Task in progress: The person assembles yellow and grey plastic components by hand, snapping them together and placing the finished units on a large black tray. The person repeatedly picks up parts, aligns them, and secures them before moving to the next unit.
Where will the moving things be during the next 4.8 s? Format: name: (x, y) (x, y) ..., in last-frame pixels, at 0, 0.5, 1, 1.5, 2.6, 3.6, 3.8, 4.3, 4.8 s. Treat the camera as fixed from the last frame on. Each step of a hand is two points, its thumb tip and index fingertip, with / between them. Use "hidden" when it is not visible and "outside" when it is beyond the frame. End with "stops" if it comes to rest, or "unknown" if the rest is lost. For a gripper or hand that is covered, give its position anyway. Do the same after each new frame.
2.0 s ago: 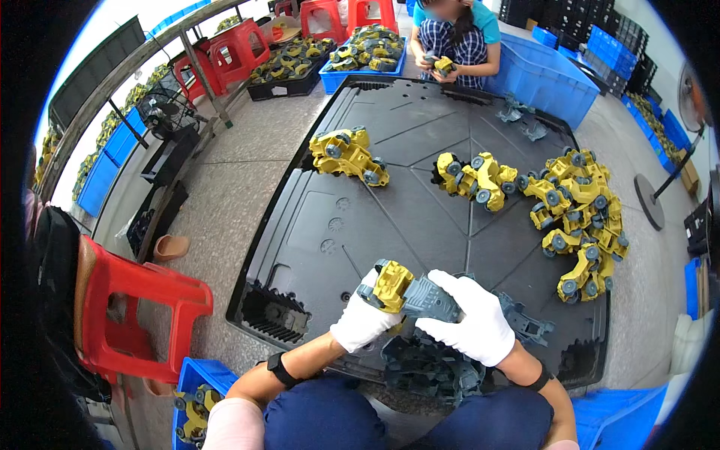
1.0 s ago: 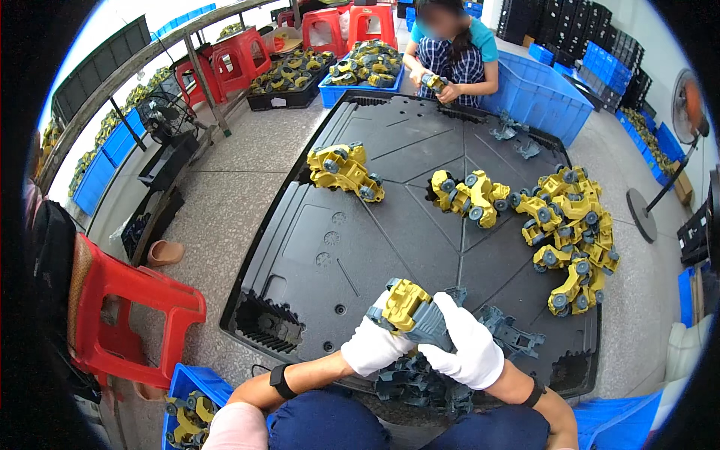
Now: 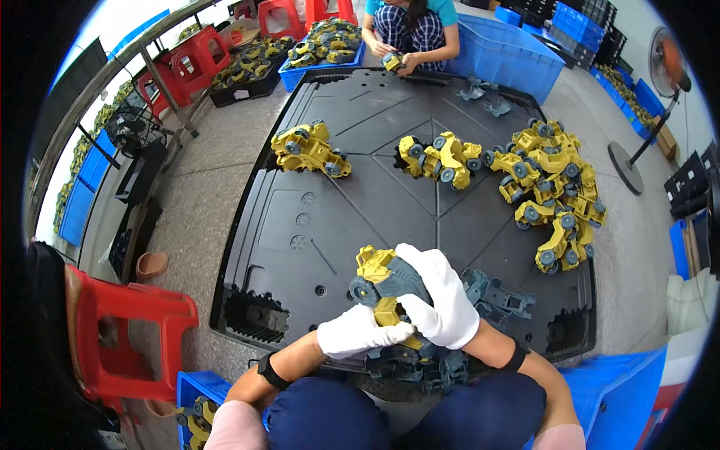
yellow toy car body: (382, 292) (194, 348) hidden hidden hidden hidden hidden hidden hidden
grey plastic car cover: (405, 283) (203, 358) hidden hidden hidden hidden hidden hidden hidden
yellow toy car body: (557, 241) (557, 241) (557, 237) (421, 296) (419, 293) (426, 298) (433, 298) (438, 299) (430, 297)
grey plastic car cover: (503, 300) (503, 300) (503, 300) (503, 300) (520, 273) (459, 319) (461, 319) (464, 328) (456, 325)
left hand: (411, 334)/(416, 306) (209, 370)/(215, 362) (214, 384)/(214, 378) (403, 329)/(429, 273) (424, 318)/(431, 283) (427, 336)/(434, 276) (441, 341)/(446, 281) (441, 332)/(447, 276) (438, 337)/(440, 279)
right hand: (403, 299)/(407, 247) (505, 259)/(510, 242) (536, 249)/(554, 246) (458, 319)/(414, 303) (519, 299)/(530, 276) (468, 329)/(459, 329) (470, 332)/(463, 332) (477, 330)/(459, 331) (467, 326)/(453, 329)

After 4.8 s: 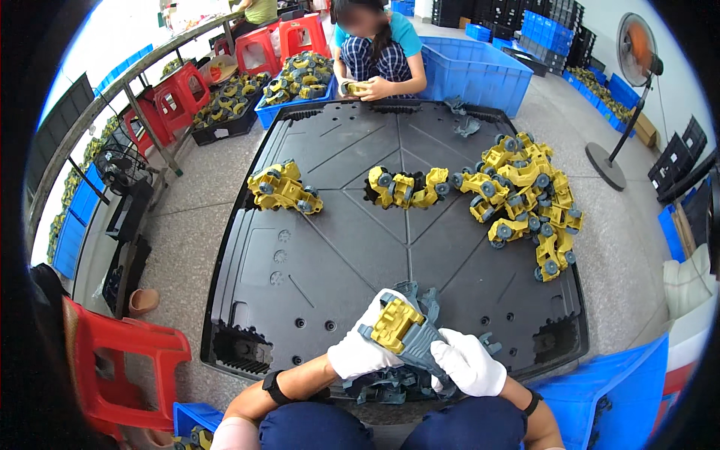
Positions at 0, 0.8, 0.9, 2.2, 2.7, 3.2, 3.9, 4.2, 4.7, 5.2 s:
yellow toy car body: (396, 324) (384, 303) (379, 302) (181, 362) hidden hidden hidden hidden hidden hidden
grey plastic car cover: (425, 349) (407, 302) (400, 301) (185, 341) outside hidden hidden hidden hidden hidden
yellow toy car body: (296, 196) (296, 196) (296, 196) (296, 196) (296, 196) (296, 196) (296, 196) (296, 196) (308, 253) (327, 270)
yellow toy car body: (272, 180) (272, 180) (272, 180) (272, 180) (272, 180) (272, 180) (272, 180) (279, 182) (327, 304) (322, 324)
left hand: (410, 361)/(407, 306) (395, 335)/(409, 293) (391, 331)/(405, 290) (175, 344)/(180, 335) outside (159, 437)/(140, 423) (296, 190)/(274, 151) (301, 205)/(297, 170) (327, 302)/(320, 283) (334, 261)/(313, 260)
right hand: (433, 349)/(422, 353) (422, 296)/(415, 268) (416, 291)/(408, 265) (382, 326)/(378, 321) (394, 341)/(392, 347) (390, 361)/(385, 363) (385, 365)/(379, 364) (382, 358)/(379, 356) (393, 357)/(388, 354) (416, 323)/(411, 320)

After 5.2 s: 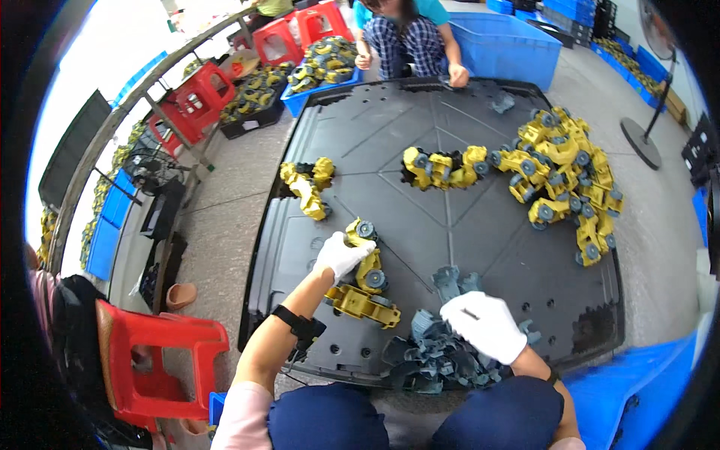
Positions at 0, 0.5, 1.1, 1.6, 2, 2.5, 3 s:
yellow toy car body: (366, 256) (396, 253) (404, 264) (435, 279) (425, 274) (434, 278) (439, 280)
grey plastic car cover: (448, 285) (446, 286) (460, 272) (467, 280) (462, 298) (468, 298) (469, 299)
left hand: (373, 247)/(351, 247) (407, 268)/(385, 229) (410, 264)/(413, 251) (438, 285)/(450, 258) (438, 317)/(453, 265) (446, 309)/(446, 262) (452, 303)/(444, 267)
right hand: (455, 312)/(450, 309) (458, 303)/(458, 297) (458, 292)/(462, 281) (466, 291)/(464, 283) (448, 318)/(465, 292) stops

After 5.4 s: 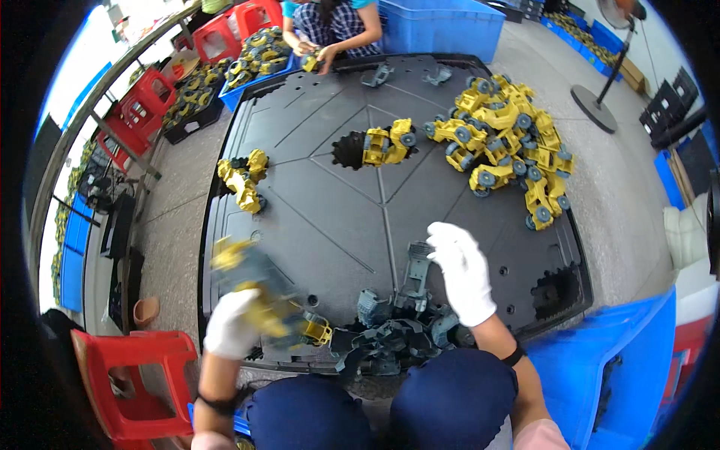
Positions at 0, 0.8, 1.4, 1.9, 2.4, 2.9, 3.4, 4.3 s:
yellow toy car body: (244, 190) (244, 190) (244, 190) (277, 178) (365, 234) (396, 253) (390, 246) (392, 258)
grey plastic car cover: hidden (466, 318) (429, 271) (413, 240) (434, 247) (429, 253) (434, 268) (419, 280)
left hand: (273, 317)/(267, 301) (194, 424)/(198, 431) (240, 218)/(239, 201) (289, 197)/(280, 193) (370, 245)/(357, 224) (411, 275)/(416, 245) (408, 265)/(400, 237) (416, 280)/(406, 250)
right hand: (432, 246)/(435, 231) (482, 281)/(485, 268) (414, 269)/(426, 258) (424, 251)/(428, 228) (425, 244)/(430, 240) (413, 270)/(438, 239) (417, 287)/(436, 257) (405, 306)/(428, 255)

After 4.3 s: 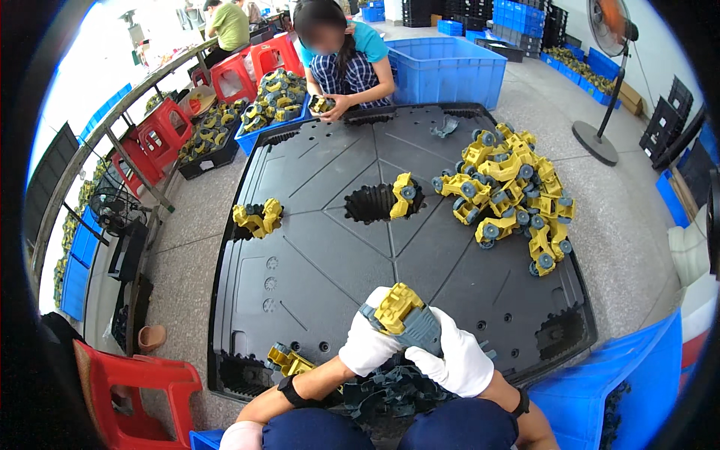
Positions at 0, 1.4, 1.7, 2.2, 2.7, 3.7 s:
yellow toy car body: (298, 366) (298, 366) (298, 366) (298, 366) (310, 364) (289, 347)
yellow toy car body: (397, 310) (344, 313) (168, 404) hidden hidden hidden
grey plastic car cover: (422, 331) (363, 309) (164, 390) hidden hidden hidden
left hand: (419, 330)/(410, 303) (366, 321)/(368, 315) (155, 391)/(162, 388) unknown
right hand: (408, 354)/(430, 308) (412, 300)/(406, 272) (443, 329)/(443, 319) (340, 375)/(336, 357) (335, 358)/(329, 349) (397, 343)/(383, 326)

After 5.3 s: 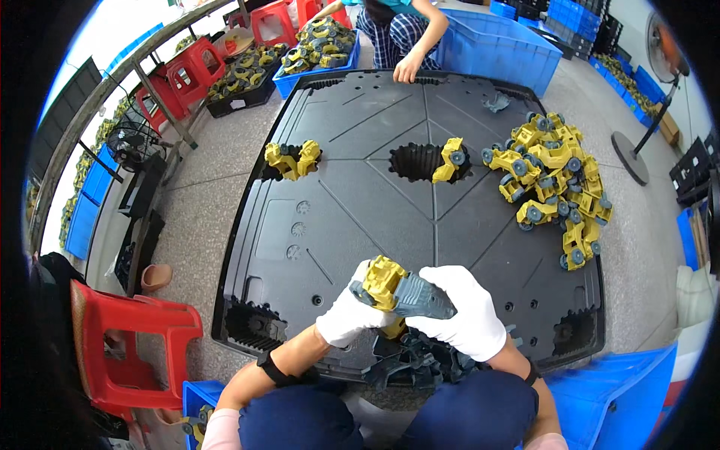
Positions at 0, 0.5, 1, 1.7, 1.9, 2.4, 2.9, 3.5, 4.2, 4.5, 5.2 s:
yellow toy car body: (384, 287) (383, 292) (388, 286) (279, 308) hidden hidden hidden hidden hidden hidden hidden
grey plastic car cover: (425, 299) (419, 310) (415, 301) (295, 305) hidden hidden hidden hidden hidden hidden hidden
yellow toy car body: (579, 244) (579, 244) (579, 244) (579, 244) (579, 244) (579, 244) (575, 237) (457, 264) (376, 270) (412, 293) (421, 291)
grey plastic car cover: hidden hidden hidden hidden (488, 344) (488, 344) (488, 344) (480, 329) (469, 309) (452, 304) (467, 313)
left hand: (395, 318)/(392, 268) (406, 316)/(387, 271) (414, 333)/(411, 279) (282, 334)/(283, 319) (256, 335)/(251, 333) (263, 323)/(256, 320) (243, 340)/(240, 332) (470, 259)/(474, 259) (383, 273)/(396, 262) (415, 304)/(434, 279) (433, 325)/(438, 288)
right hand: (414, 320)/(427, 275) (408, 330)/(419, 282) (405, 324)/(420, 267) (432, 290)/(438, 253) (510, 267)/(506, 254) (553, 269)/(553, 261) (558, 254)/(577, 249) (463, 324)/(483, 284) (474, 296)/(467, 284) (451, 339)/(452, 319) (462, 332)/(481, 291)

